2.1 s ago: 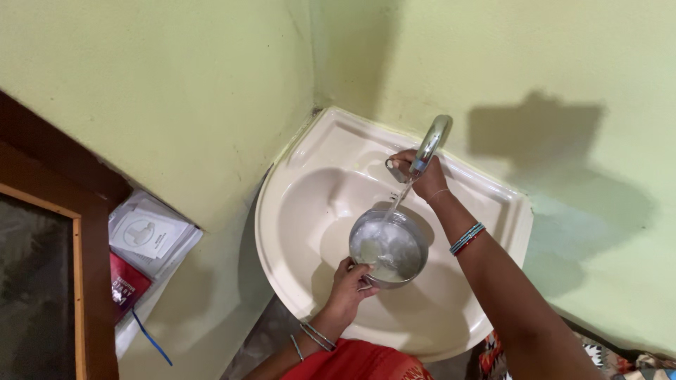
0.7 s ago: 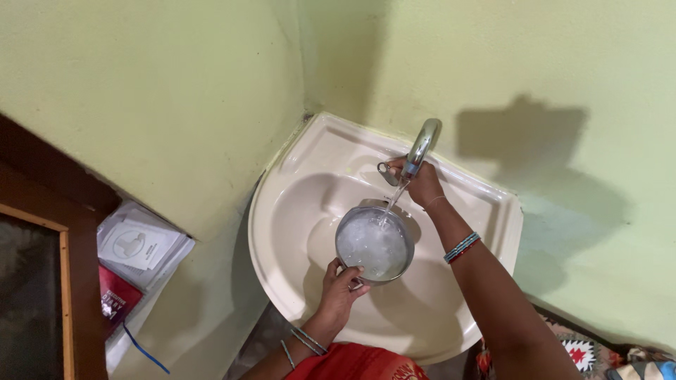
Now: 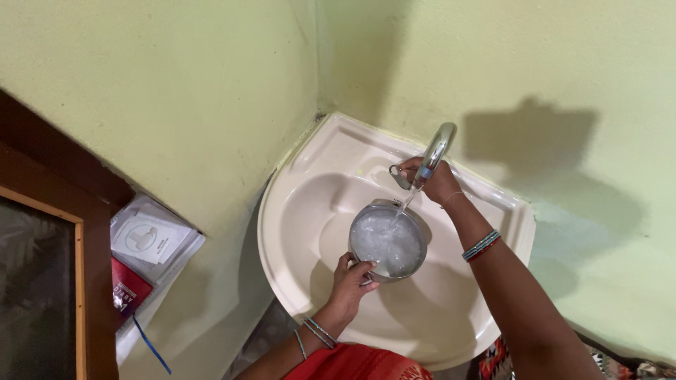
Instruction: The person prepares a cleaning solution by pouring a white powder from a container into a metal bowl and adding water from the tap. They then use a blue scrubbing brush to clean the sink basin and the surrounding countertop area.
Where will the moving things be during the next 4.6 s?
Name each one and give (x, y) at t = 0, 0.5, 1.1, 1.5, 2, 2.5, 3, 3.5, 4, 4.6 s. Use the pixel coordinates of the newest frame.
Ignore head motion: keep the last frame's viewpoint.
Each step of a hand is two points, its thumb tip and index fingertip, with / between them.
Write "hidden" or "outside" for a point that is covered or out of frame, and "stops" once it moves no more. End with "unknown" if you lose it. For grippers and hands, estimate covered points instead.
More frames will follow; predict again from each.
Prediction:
right hand: (402, 174)/(400, 170) (402, 173)/(401, 169) (402, 173)/(400, 168) (402, 171)/(400, 167) (400, 167)/(396, 161) (386, 169)/(389, 170) (383, 168)/(388, 169) (382, 170)/(389, 171) (381, 168)/(387, 168) (386, 162)/(392, 162)

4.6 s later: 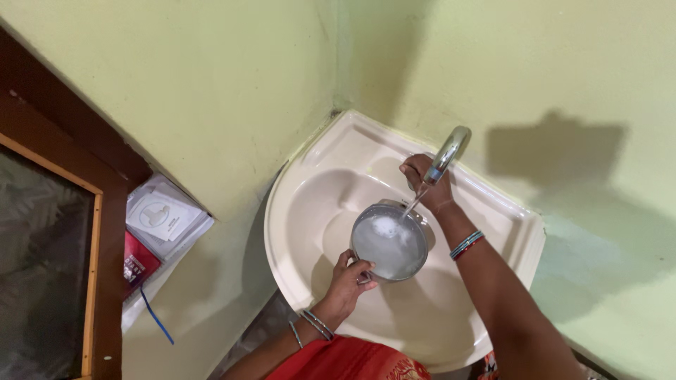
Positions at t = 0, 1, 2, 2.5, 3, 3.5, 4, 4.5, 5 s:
left hand: (371, 265)/(362, 254) (368, 268)/(360, 256) (367, 270)/(358, 257) (363, 272)/(353, 259) stops
right hand: (400, 167)/(406, 168) (414, 172)/(411, 169) (428, 172)/(426, 170) (434, 183)/(432, 166) (434, 183)/(431, 166) (435, 185)/(429, 166) (434, 190)/(436, 189) (371, 268)/(358, 246) (386, 249)/(379, 229)

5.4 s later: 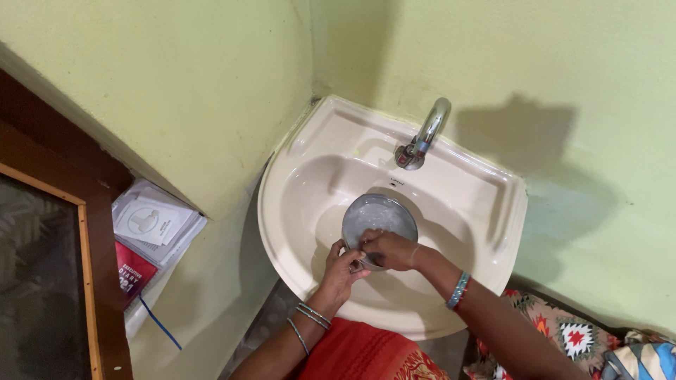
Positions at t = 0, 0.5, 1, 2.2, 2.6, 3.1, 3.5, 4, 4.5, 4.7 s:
round metal bowl: (379, 229) (377, 233) (379, 235) (392, 234) (394, 242) (381, 240) stops
left hand: (361, 255)/(353, 242) (363, 255)/(355, 244) (361, 255)/(356, 245) (369, 254)/(364, 242) (372, 263)/(366, 251) (360, 261)/(353, 249) stops
right hand: (375, 262)/(359, 255) (381, 236)/(372, 212) (389, 234)/(383, 217) (479, 144)/(470, 140) (385, 255)/(386, 252) (432, 42)/(410, 14) (437, 80)/(442, 96) (368, 257)/(369, 256) (529, 109)/(507, 106) (484, 173)/(476, 162)

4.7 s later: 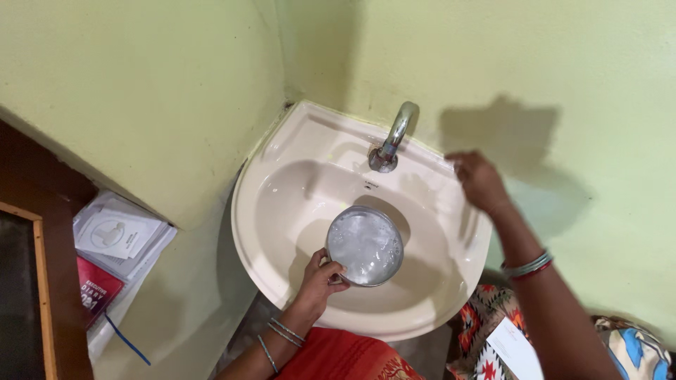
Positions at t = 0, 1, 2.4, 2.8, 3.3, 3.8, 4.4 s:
right hand: (459, 173)/(451, 162) (422, 232)/(442, 199) (390, 134)/(395, 134) (389, 133)/(389, 129) (394, 146)/(373, 139) (376, 128)/(378, 120) (386, 131)/(413, 109)

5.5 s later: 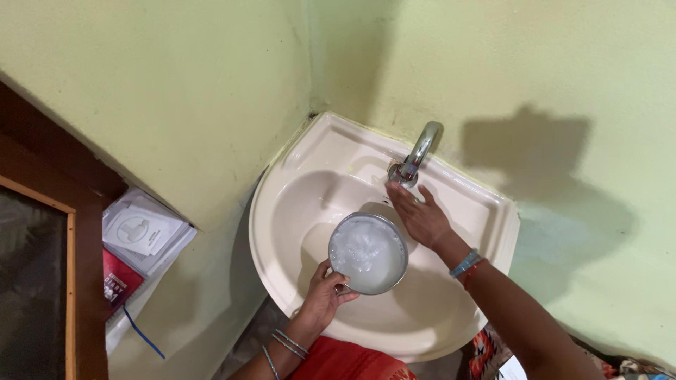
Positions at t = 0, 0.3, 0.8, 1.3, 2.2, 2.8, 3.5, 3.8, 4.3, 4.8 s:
right hand: (406, 209)/(388, 188) (421, 210)/(418, 180) (414, 203)/(404, 175) (396, 209)/(412, 173) (393, 201)/(380, 172) (436, 240)/(468, 204) (396, 256)/(396, 253) (349, 265)/(353, 267) (448, 127)/(436, 117) (353, 264)/(357, 266)

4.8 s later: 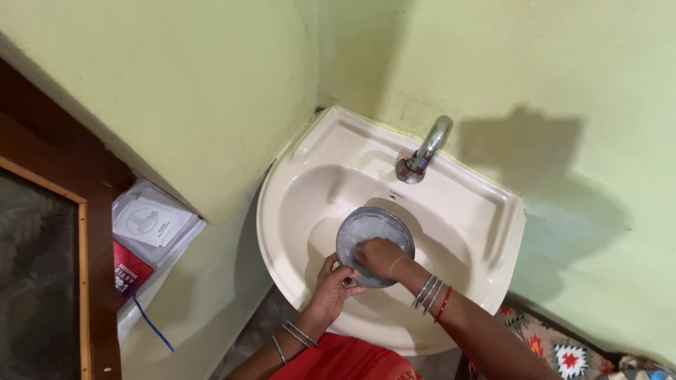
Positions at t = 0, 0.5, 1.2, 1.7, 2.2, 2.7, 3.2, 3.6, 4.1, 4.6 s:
round metal bowl: (375, 246) (375, 243) (372, 244) (369, 244) (365, 247) (363, 246) (363, 247) (366, 245) (364, 245) (347, 241)
left hand: (353, 271)/(347, 254) (354, 269)/(346, 252) (354, 268)/(344, 251) (351, 271)/(341, 252) (347, 273)/(338, 254) (343, 272)/(336, 256) (344, 273)/(335, 256) (348, 271)/(339, 253) (345, 271)/(337, 256) (329, 269)/(321, 254)
right hand: (360, 258)/(363, 259) (374, 156)/(364, 135) (321, 173)/(327, 137) (359, 190)/(365, 157) (420, 221)/(442, 184) (451, 267)/(471, 233) (429, 235)/(453, 194) (402, 233)/(395, 221) (342, 198)/(337, 204) (385, 198)/(375, 194)

